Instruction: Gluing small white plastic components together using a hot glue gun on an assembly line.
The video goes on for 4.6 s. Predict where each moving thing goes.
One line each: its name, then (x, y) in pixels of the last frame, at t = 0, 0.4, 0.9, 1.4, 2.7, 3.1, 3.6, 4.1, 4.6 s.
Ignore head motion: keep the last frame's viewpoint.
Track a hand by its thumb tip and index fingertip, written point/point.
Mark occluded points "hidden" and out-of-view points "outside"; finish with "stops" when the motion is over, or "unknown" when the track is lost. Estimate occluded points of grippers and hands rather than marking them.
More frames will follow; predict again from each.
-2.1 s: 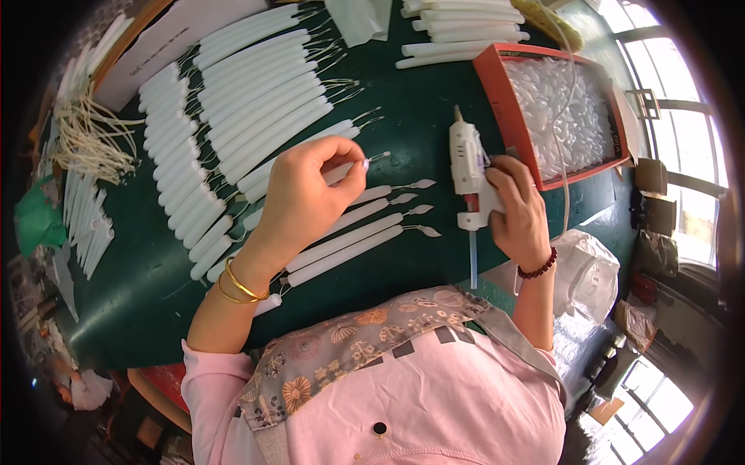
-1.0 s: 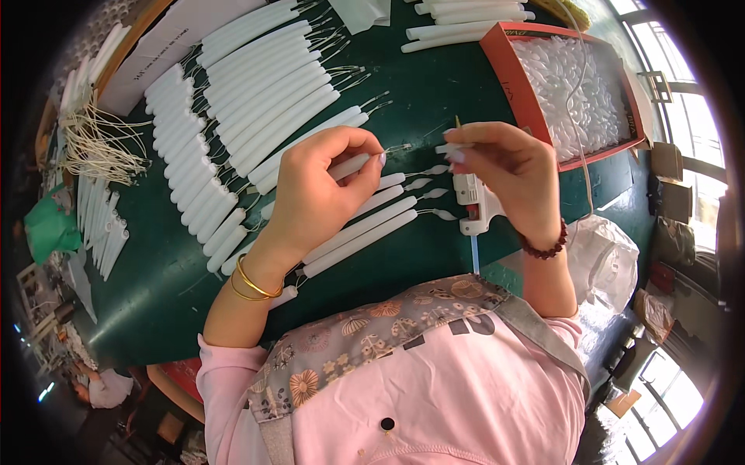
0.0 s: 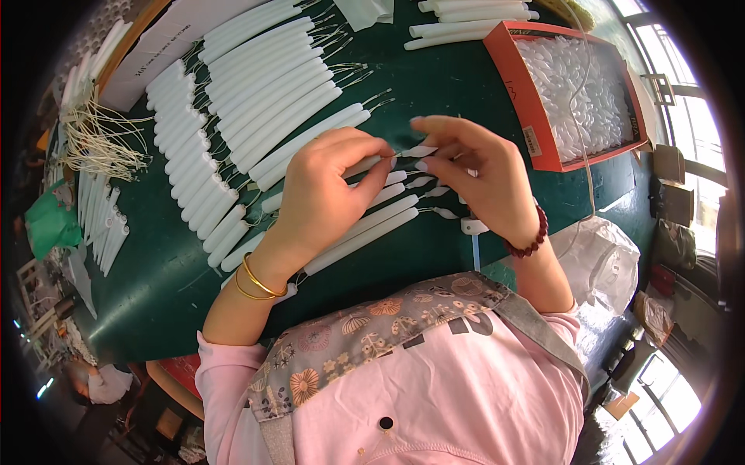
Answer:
white hot glue gun: (471, 221) (471, 221) (465, 166) (448, 184) (488, 189) stops
white plastic candle stick: (275, 176) (350, 123) (355, 126) (349, 128) (355, 143) (352, 139) (355, 142) stops
translucent plastic flame tip: hidden hidden hidden hidden hidden hidden (446, 121) (422, 126) (405, 128)
left hand: (384, 164)/(384, 152) (361, 134)/(354, 120) (374, 124)/(366, 115) (375, 124)/(369, 119) (377, 139)/(372, 139) (376, 134)/(371, 134) (381, 138)/(378, 134) (385, 143)/(382, 136) (377, 137)/(377, 127)
right hand: (436, 158)/(426, 125) (515, 221)/(503, 175) (489, 182)/(479, 154) (469, 193)/(468, 171) (567, 166)/(559, 146) (554, 109)/(554, 101) (451, 114)/(445, 115) (419, 111)/(425, 117) (503, 163)/(496, 129)

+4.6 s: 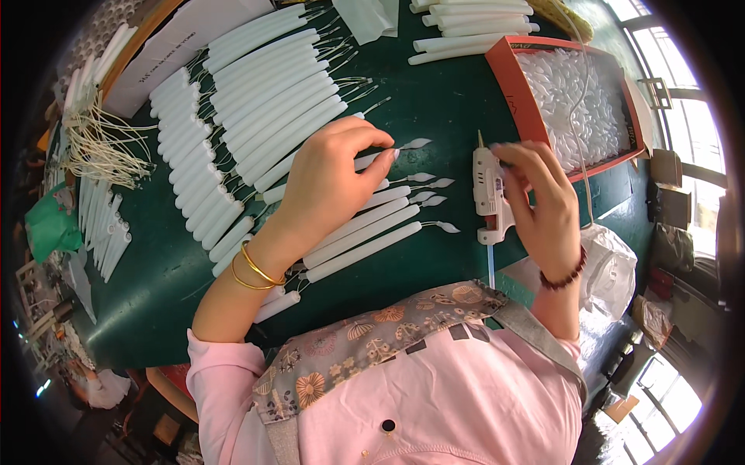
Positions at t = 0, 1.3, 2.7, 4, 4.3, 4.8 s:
white hot glue gun: (490, 195) (453, 183) (488, 181) (488, 181) (488, 181) (457, 162)
white plastic candle stick: (365, 160) hidden (359, 180) stops
white plastic candle stick: (275, 174) (360, 133) (355, 145) (361, 144) stops
translucent plastic flame tip: (417, 143) hidden (430, 168) stops
left hand: (389, 151)/(389, 141) (384, 128)/(382, 125) (382, 140)/(379, 139) (387, 137)/(381, 127) (358, 110)/(346, 102) (367, 112)/(361, 105)
right hand: (511, 181)/(506, 148) (473, 191)/(471, 169) (554, 119)/(547, 108) (512, 184)/(502, 149) (525, 218)/(524, 174) (482, 183)/(474, 151)

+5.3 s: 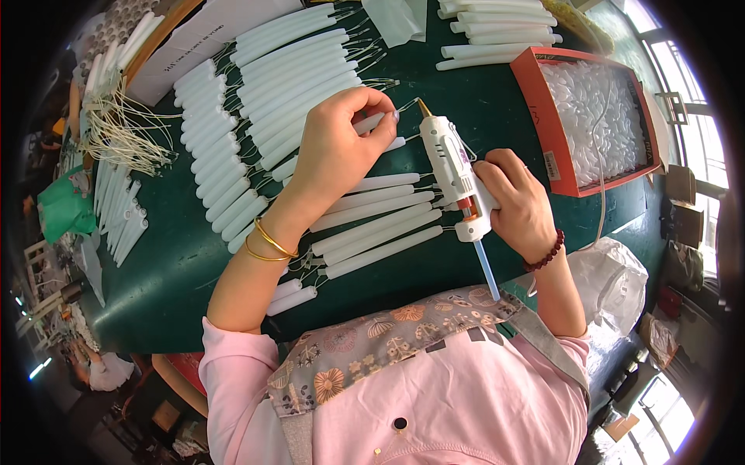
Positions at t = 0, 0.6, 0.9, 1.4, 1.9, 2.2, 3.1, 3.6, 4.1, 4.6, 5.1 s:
white hot glue gun: (456, 178) (486, 176) (495, 185) (495, 185) (495, 185) (495, 185) (495, 185) (474, 173) (451, 184) (470, 179) (514, 199)
white plastic candle stick: (369, 123) (373, 127) (371, 133) (372, 133) (377, 138) (378, 139) (381, 148) stops
white plastic candle stick: hidden hidden hidden hidden hidden hidden (360, 101) (367, 118) (366, 121) (366, 121) (371, 128)
translucent plastic flame tip: hidden hidden hidden hidden (454, 118) (440, 123) (424, 121) stops
left hand: (393, 117)/(388, 113) (396, 121)/(392, 118) (391, 128)/(388, 126) (393, 127)/(390, 125) (401, 136)/(401, 129) (404, 135)/(403, 128) (369, 107)/(362, 97) (390, 116)/(386, 107) (389, 117)/(387, 110) (392, 117)/(390, 111) (390, 124)/(387, 122)
right hand: (489, 193)/(475, 170) (511, 209)/(505, 176) (578, 150)/(573, 134) (570, 108)/(568, 100) (470, 124)/(452, 107) (457, 125)/(437, 111) (535, 219)/(524, 168) (500, 196)/(493, 166) (486, 202)/(474, 179) (506, 209)/(496, 176) (585, 118)/(578, 105)

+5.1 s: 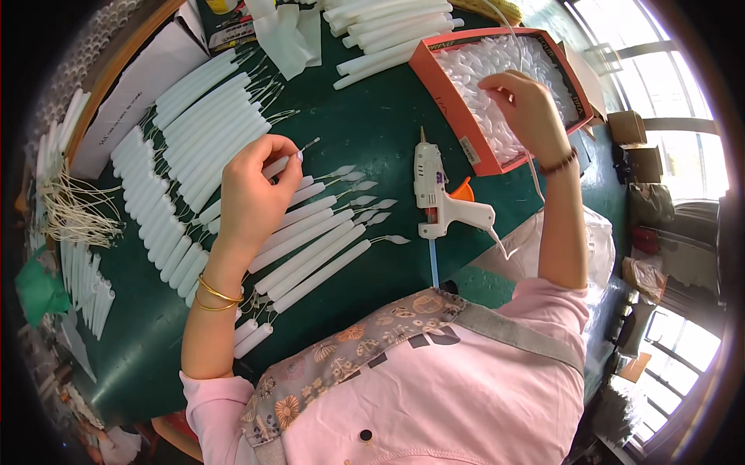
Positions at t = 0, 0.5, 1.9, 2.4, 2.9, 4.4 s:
white hot glue gun: (435, 195) (435, 195) (428, 189) (370, 164) (363, 178) (433, 204)
white plastic candle stick: hidden hidden (267, 141) (257, 144) (256, 148) (254, 153)
translucent plastic flame tip: hidden (445, 89) (323, 144) stops
left hand: (295, 158)/(292, 156) (291, 158)/(288, 155) (275, 142)/(268, 135) (280, 134)/(275, 130) (279, 136)/(277, 133) (277, 140)/(273, 132)
right hand: (492, 94)/(483, 83) (448, 93)/(438, 79) (469, 216)/(449, 177) (413, 177)/(382, 151) (398, 186)/(378, 167) (468, 98)/(463, 93)

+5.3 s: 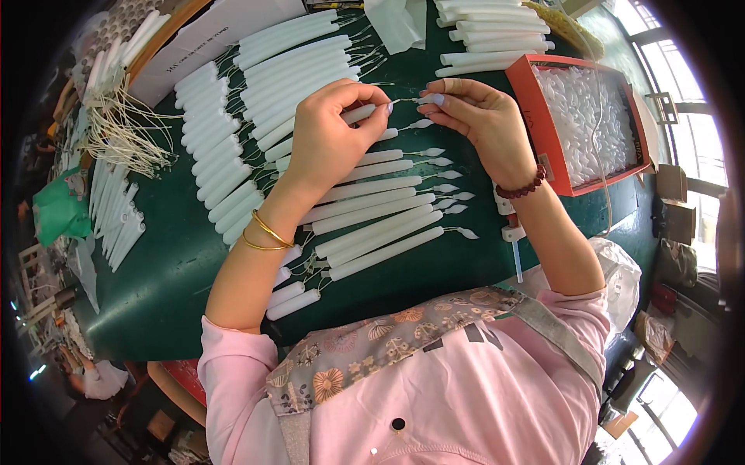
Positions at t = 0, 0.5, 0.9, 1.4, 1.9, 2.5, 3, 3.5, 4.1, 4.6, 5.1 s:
white hot glue gun: (508, 212) (508, 212) (508, 212) (503, 197) (457, 159) (447, 162) (485, 185) (498, 200) stops
white plastic candle stick: hidden hidden hidden (357, 96) (361, 103) (361, 105) (361, 107) (358, 112) (360, 110) (356, 109) (361, 116)
translucent plastic flame tip: (428, 100) (424, 96) (413, 107) (416, 124) stops
translucent plastic flame tip: hidden hidden hidden hidden hidden hidden hidden hidden (489, 95) (422, 89) (412, 113)
left hand: (386, 108)/(383, 103) (386, 108)/(383, 103) (389, 112)/(385, 103) (361, 101)/(355, 94) (382, 102)/(377, 98) unknown
right hand: (440, 92)/(429, 88) (441, 89)/(428, 84) (445, 108)/(437, 80) (539, 222)/(525, 175) (480, 177)/(469, 151) (463, 178)/(464, 153) (520, 212)/(509, 182) (559, 108)/(555, 101) (507, 92)/(497, 82) (432, 83)/(421, 78) (458, 108)/(446, 85)

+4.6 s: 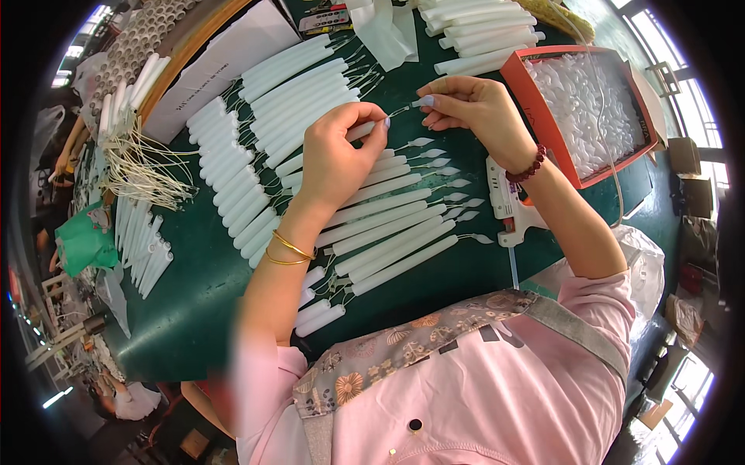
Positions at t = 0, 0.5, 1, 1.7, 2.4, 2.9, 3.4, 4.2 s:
white hot glue gun: (508, 203) (508, 203) (506, 203) (452, 158) (454, 160) (501, 185) (520, 199) (520, 199)
translucent plastic flame tip: (423, 102) (416, 127) (417, 136) stops
left hand: (383, 123)/(382, 116) (391, 127)/(385, 119) (364, 111)/(357, 103) (381, 117)/(377, 113) (380, 118)/(376, 114) (375, 118)/(371, 115) (376, 121)/(372, 116) (380, 121)/(378, 117)
right hand: (429, 96)/(419, 92) (458, 117)/(444, 95) (544, 233)/(527, 193) (491, 172)/(468, 148) (485, 172)/(470, 152) (538, 209)/(523, 178) (557, 95)/(555, 88) (555, 94)/(551, 82)

